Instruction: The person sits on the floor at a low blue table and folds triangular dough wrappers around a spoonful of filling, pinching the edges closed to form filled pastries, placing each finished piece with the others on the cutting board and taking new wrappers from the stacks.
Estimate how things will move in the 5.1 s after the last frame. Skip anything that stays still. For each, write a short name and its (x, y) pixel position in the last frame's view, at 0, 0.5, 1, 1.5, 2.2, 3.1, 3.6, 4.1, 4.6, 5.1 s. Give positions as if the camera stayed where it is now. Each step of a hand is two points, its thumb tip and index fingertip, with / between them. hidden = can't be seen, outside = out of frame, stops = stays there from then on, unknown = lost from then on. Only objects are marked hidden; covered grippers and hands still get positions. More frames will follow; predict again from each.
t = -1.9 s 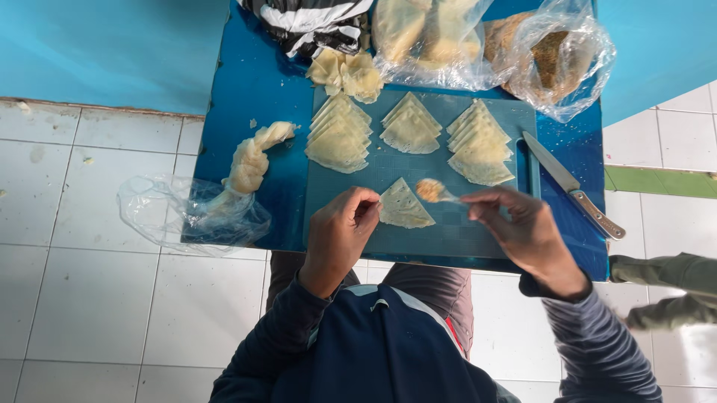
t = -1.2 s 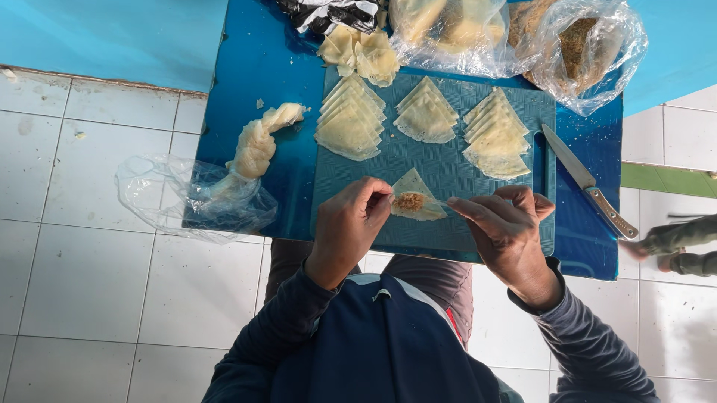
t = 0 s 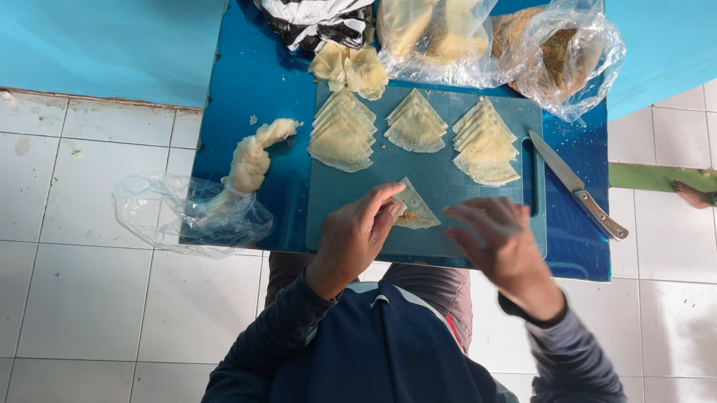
triangular dough wrapper: (412, 207) (408, 205) (402, 207) (401, 204) (401, 202) (399, 200) (399, 197) (399, 194) (398, 190) (390, 180)
left hand: (396, 208)/(398, 186) (396, 215)/(398, 203) (392, 220)/(399, 204) (390, 227)/(398, 212) (396, 232)/(394, 215) (398, 214)/(392, 211) (398, 203)/(387, 197) (400, 203)/(387, 199) (393, 193)/(388, 188) (381, 179)/(378, 168)
right hand: (453, 234)/(453, 211) (440, 220)/(437, 209) (419, 216)/(417, 205) (410, 229)/(404, 215) (408, 223)/(407, 211) (402, 215)/(401, 205) (404, 211)/(405, 202) (408, 204)/(406, 194) (410, 201)/(405, 187) (395, 202)/(400, 162)

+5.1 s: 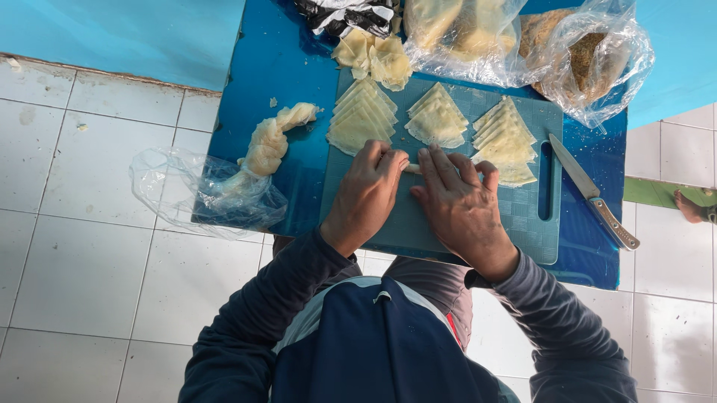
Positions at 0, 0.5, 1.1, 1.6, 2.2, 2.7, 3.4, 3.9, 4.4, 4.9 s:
clear plastic spoon: (593, 112) (593, 112) (593, 112) (593, 112) (593, 112) (593, 112) (593, 112) (593, 95) (595, 90) (608, 99)
triangular dough wrapper: (507, 168) (507, 168) (507, 168) (507, 168) (502, 162) (527, 135) (433, 198) (431, 198) (430, 196) (423, 201)
left hand: (404, 167)/(403, 155) (397, 163)/(395, 154) (337, 170)/(332, 160) (339, 179)/(335, 168) (393, 207)/(387, 195) (401, 213)/(395, 202) (416, 201)/(403, 196) (418, 192)/(413, 183) (414, 194)/(410, 184) (402, 202)/(400, 193)
right hand: (416, 192)/(425, 151) (417, 187)/(421, 150) (377, 288)/(372, 279) (426, 292)/(418, 269) (500, 189)/(503, 177) (545, 132)/(543, 128) (557, 160)/(559, 162) (589, 96)/(598, 89) (590, 94)/(591, 87) (616, 130)/(612, 120)

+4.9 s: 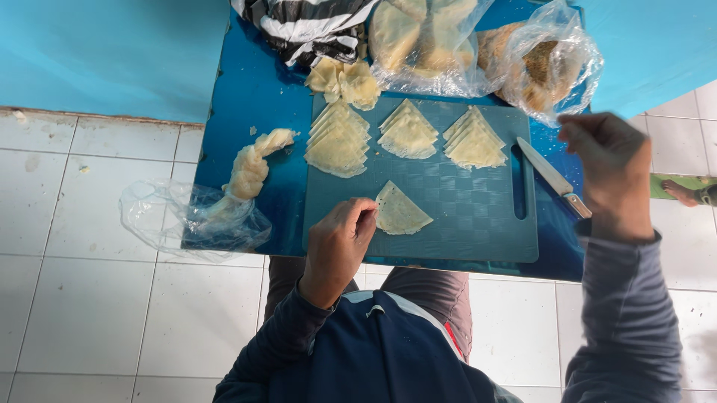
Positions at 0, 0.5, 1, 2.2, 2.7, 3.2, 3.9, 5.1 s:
clear plastic spoon: (555, 103) (420, 211) (414, 218) (556, 111) stops
triangular dough wrapper: (399, 212) (396, 212) (391, 214) (391, 206) (385, 207) (385, 204) stops
left hand: (375, 214)/(372, 205) (372, 214)/(368, 207) (371, 215)/(367, 208) (378, 216)/(378, 203) (380, 220)/(382, 207) (380, 226)/(385, 212) (387, 230)/(386, 217) (391, 215)/(381, 208)
right hand: (568, 130)/(564, 121) (432, 223)/(429, 212) (435, 228)/(423, 217) (424, 225)/(418, 211) (409, 224)/(399, 209) (399, 238)/(391, 215) (402, 222)/(398, 212) (394, 225)/(395, 215)

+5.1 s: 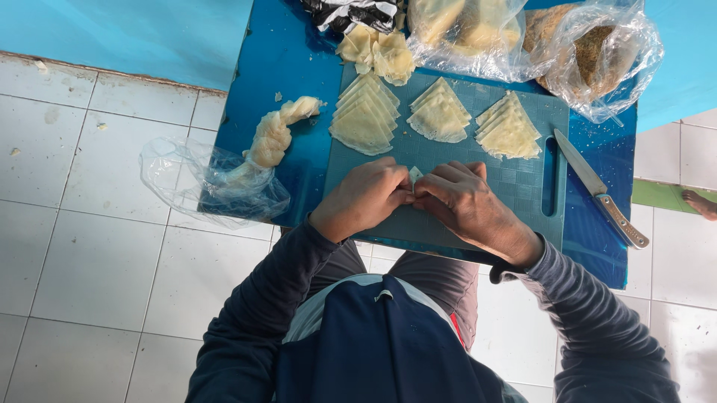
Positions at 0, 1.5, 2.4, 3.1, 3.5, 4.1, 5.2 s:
triangular dough wrapper: (414, 182) (407, 173) (408, 166) hidden hidden hidden hidden
triangular dough wrapper: (511, 139) (511, 139) (511, 139) (511, 139) (511, 139) (508, 137) (430, 176)
left hand: (413, 198)/(404, 190) (403, 168)/(399, 164) (378, 158)/(376, 152) (324, 172)/(321, 168) (332, 171)/(327, 162) (387, 196)/(383, 183) (411, 185)/(407, 160)
right hand: (417, 208)/(419, 198) (412, 198)/(416, 164) (414, 189)/(416, 156) (382, 261)/(383, 261) (399, 280)/(393, 253) (500, 154)/(503, 138) (432, 217)/(433, 181)

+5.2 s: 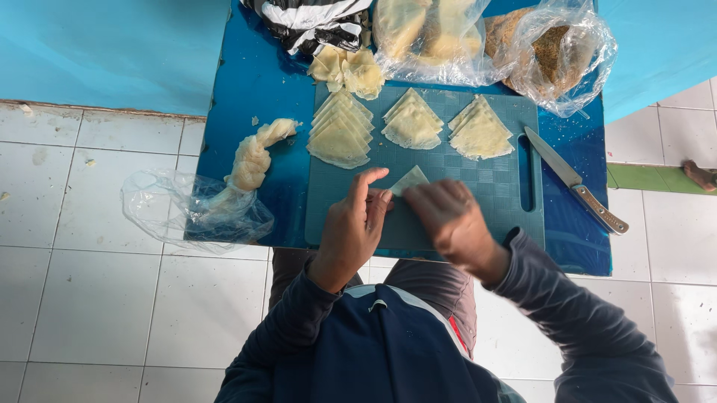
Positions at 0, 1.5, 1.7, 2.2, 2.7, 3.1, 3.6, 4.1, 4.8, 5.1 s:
clear plastic spoon: (571, 96) (566, 85) (580, 79) (435, 182) (419, 187) (420, 186) (420, 184) (512, 128) (569, 104) (569, 104)
triangular dough wrapper: (410, 184) (410, 186) (407, 189) (400, 195) stops
left hand: (389, 195)/(384, 171) (390, 190)/(387, 181) (387, 193)/(384, 184) (379, 195)/(375, 186) (379, 196)/(374, 187) (379, 196)/(376, 188) (379, 196)/(376, 188) (377, 197)/(373, 186) (379, 195)/(378, 182) (380, 197)/(380, 184)
right hand: (414, 224)/(410, 189) (575, 86)/(576, 82) (592, 84)/(592, 78) (458, 192)/(453, 187) (437, 197)/(434, 189) (437, 195)/(436, 186) (439, 195)/(437, 184) (539, 146)/(535, 144) (472, 201)/(478, 180) (429, 212)/(430, 200)

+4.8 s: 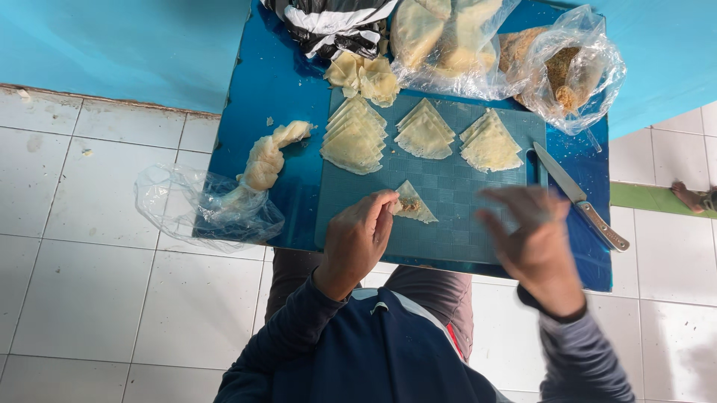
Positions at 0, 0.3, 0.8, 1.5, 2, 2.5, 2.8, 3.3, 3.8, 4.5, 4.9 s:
triangular dough wrapper: (412, 205) (413, 205) (409, 203) (404, 202) (404, 199) (405, 194) (405, 197) (407, 193) (404, 192) stops
left hand: (393, 205)/(393, 194) (394, 208)/(395, 196) (397, 211)/(398, 197) (395, 214)/(400, 199) (402, 225)/(400, 209) (404, 206)/(402, 197) (400, 197)/(397, 194) (405, 204)/(402, 196) (403, 197)/(394, 188) (400, 192)/(392, 186) (399, 191)/(388, 179)
right hand: (483, 216)/(490, 196) (439, 225)/(441, 212) (433, 216)/(434, 207) (414, 214)/(414, 203) (415, 225)/(412, 201) (414, 203)/(413, 194) (413, 201)/(414, 195) (411, 203)/(412, 197) (411, 207)/(413, 200) (410, 196)/(412, 190) (409, 194)/(410, 186)

